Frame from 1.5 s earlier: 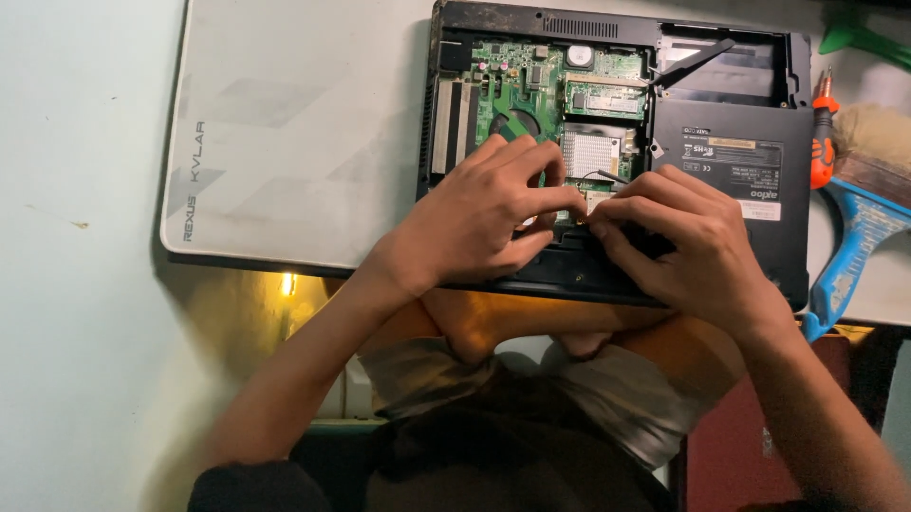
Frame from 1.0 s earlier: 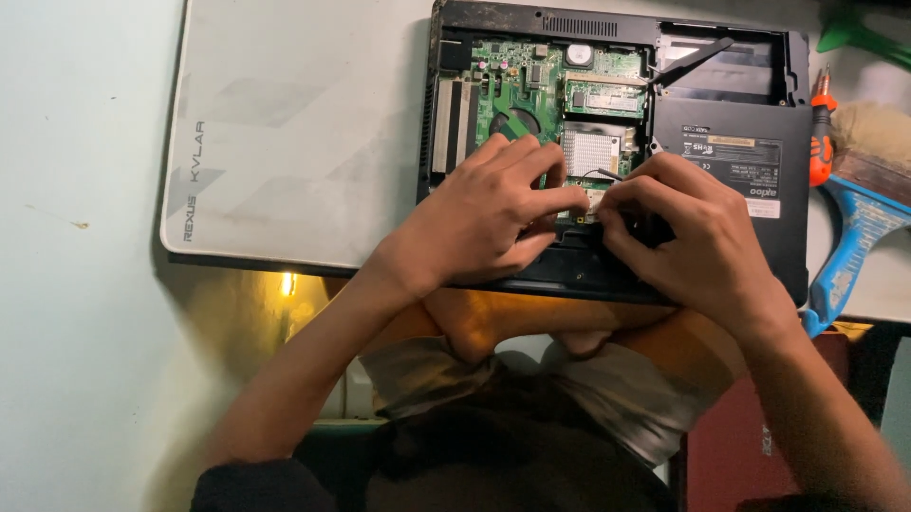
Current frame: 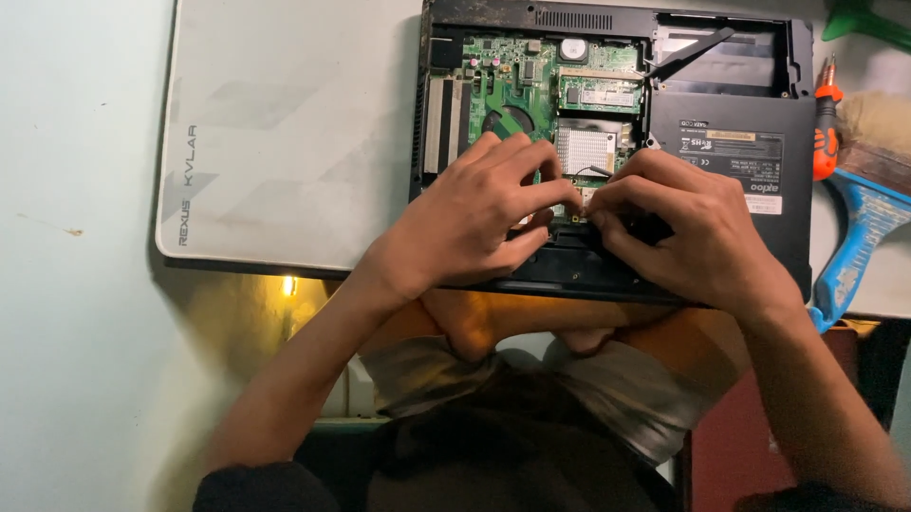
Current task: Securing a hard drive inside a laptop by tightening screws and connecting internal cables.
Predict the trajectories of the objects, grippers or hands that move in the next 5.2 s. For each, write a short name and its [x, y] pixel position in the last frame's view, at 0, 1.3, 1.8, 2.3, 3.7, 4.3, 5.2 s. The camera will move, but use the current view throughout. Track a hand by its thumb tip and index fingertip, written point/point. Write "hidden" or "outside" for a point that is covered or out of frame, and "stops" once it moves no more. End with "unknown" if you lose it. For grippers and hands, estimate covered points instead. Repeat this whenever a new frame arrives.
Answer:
left hand: [541, 216]/[571, 199] [546, 219]/[570, 204] [551, 224]/[577, 199] [542, 228]/[570, 211] [545, 249]/[583, 219] [552, 236]/[559, 214] [554, 233]/[570, 207]
right hand: [605, 224]/[598, 208] [607, 217]/[604, 204] [603, 221]/[604, 210] [607, 224]/[606, 213] [616, 271]/[605, 218] [637, 262]/[615, 223] [633, 275]/[610, 214]

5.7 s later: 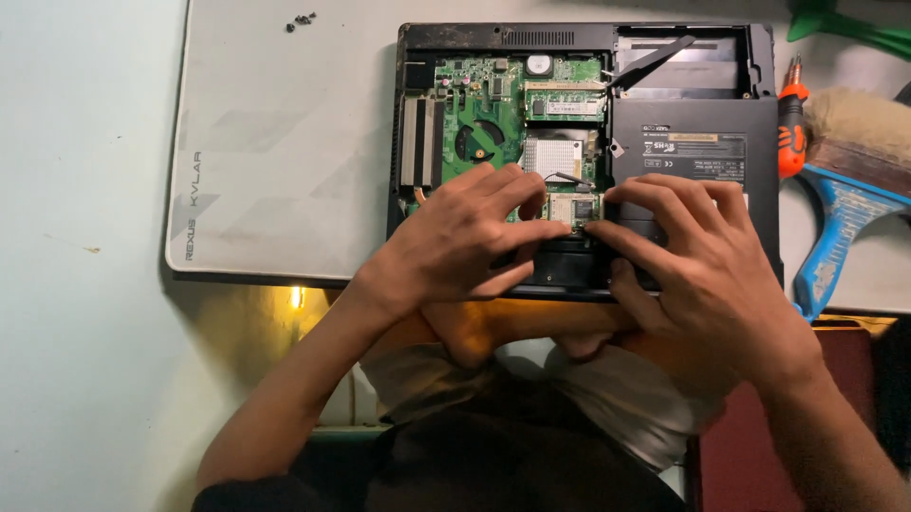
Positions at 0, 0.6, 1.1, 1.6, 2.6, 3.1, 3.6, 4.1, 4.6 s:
orange and black screwdriver: [791, 125] [791, 125] [791, 125] [791, 125] outside [652, 84] [666, 21] [624, 56] [358, 51]
black tweezers: [651, 64] [651, 64] [651, 64] [651, 64] [651, 64] [627, 80] [632, 55] [604, 48] [572, 40]
left hand: [527, 253]/[562, 221] [536, 218]/[560, 166] [543, 220]/[544, 191] [493, 156]/[461, 153] [478, 33]/[498, 55] [465, 44]/[473, 58] [446, 14]/[464, 16] [241, 1]/[250, 20] [298, 39]/[302, 44]
right hand: [613, 264]/[590, 218] [591, 212]/[564, 174] [607, 216]/[578, 189] [817, 118]/[831, 84] [686, 11]/[685, 10] [653, 115]/[616, 80] [647, 39]/[635, 10] [612, 89]/[640, 38] [388, 61]/[388, 42]

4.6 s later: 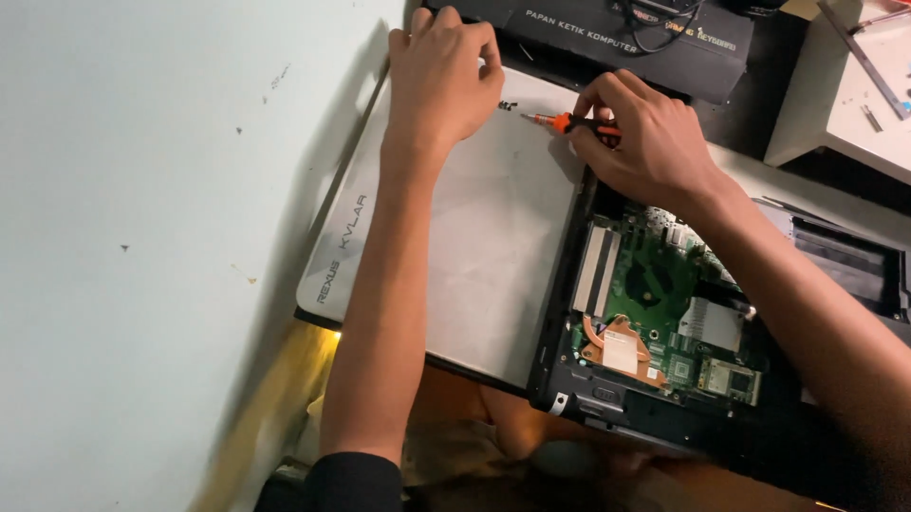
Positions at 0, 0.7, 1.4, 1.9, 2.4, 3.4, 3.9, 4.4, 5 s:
orange and black screwdriver: [584, 127] [591, 126] [571, 124] [581, 120] [610, 125] [624, 133] [630, 133] [779, 231] outside
small black screw: hidden hidden hidden [521, 102] [543, 111] [543, 112] [550, 115] [680, 162] [788, 342]
left hand: [479, 62]/[480, 69] [486, 100]/[500, 97] [477, 83]/[505, 83] [500, 110]/[521, 97] [506, 102]/[506, 104] [534, 117]/[538, 113] [536, 119]/[547, 116] [668, 183]/[678, 161] [742, 282]/[746, 271]
right hand: [581, 134]/[589, 115] [588, 130]/[597, 113] [571, 129]/[575, 113] [582, 124]/[584, 107] [609, 128]/[611, 112] stops

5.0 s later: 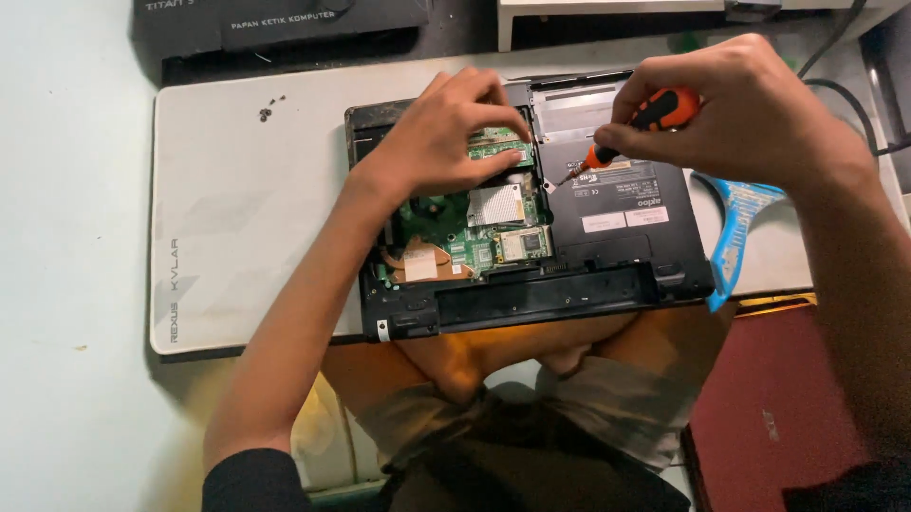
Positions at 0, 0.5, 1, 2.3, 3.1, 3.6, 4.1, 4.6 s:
orange and black screwdriver: [633, 128] [610, 144] [591, 152] [596, 159] [586, 168] [582, 161] [590, 172] [596, 181]
small black screw: [554, 186] [552, 186] [553, 188] hidden hidden hidden hidden [567, 199]
left hand: [516, 158]/[516, 147] [540, 172]/[552, 152] [567, 205]/[562, 171] [562, 192]/[568, 183] [567, 213]/[584, 173] [567, 227]/[589, 153] [550, 186]/[557, 167] [542, 176]/[556, 171]
right hand: [613, 145]/[629, 122] [592, 156]/[608, 133] [581, 179]/[604, 134] [564, 151]/[649, 163] [561, 162]/[627, 154] [569, 168]/[632, 154] [736, 143]/[792, 147] [750, 160]/[758, 145]

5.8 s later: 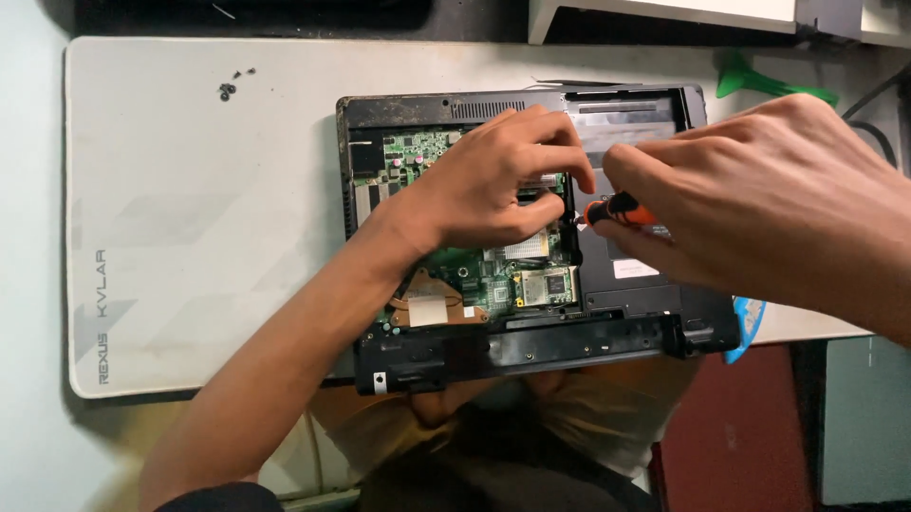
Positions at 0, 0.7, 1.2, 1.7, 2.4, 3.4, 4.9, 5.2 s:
orange and black screwdriver: [623, 209] [616, 213] [625, 214] [615, 215] [591, 225] [592, 222] [610, 214] [609, 219]
left hand: [546, 195]/[576, 195] [546, 190]/[571, 190] [544, 188]/[572, 191] [543, 186]/[570, 190] [545, 174]/[566, 180] [541, 173]/[563, 178] [549, 181]/[577, 184] [543, 176]/[575, 180]
right hand: [616, 214]/[685, 202] [608, 205]/[687, 217] [621, 233]/[661, 197] [619, 213]/[670, 216] [664, 226]/[629, 212] [621, 204]/[651, 207] [631, 209]/[665, 204] [680, 220]/[630, 213]

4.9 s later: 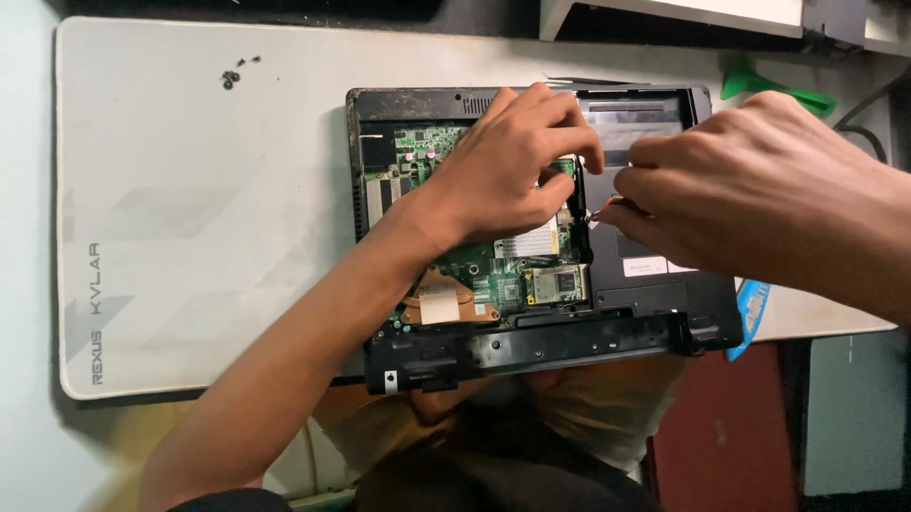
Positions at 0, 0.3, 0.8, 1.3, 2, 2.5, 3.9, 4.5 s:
orange and black screwdriver: [615, 206] [614, 211] [612, 219] [619, 207] [634, 201] [631, 206] hidden [611, 219]
left hand: [557, 172]/[585, 175] [551, 167]/[583, 171] [557, 172]/[586, 175] [607, 232]/[613, 203] [559, 173]/[582, 165] [560, 174]/[581, 151] [563, 177]/[574, 152] [568, 179]/[583, 158]
right hand: [636, 201]/[669, 196] [684, 212]/[636, 205] [653, 225]/[641, 211] [672, 210]/[639, 192] [654, 223]/[629, 151] [627, 211]/[683, 207] [678, 224]/[627, 213] [635, 217]/[654, 214]

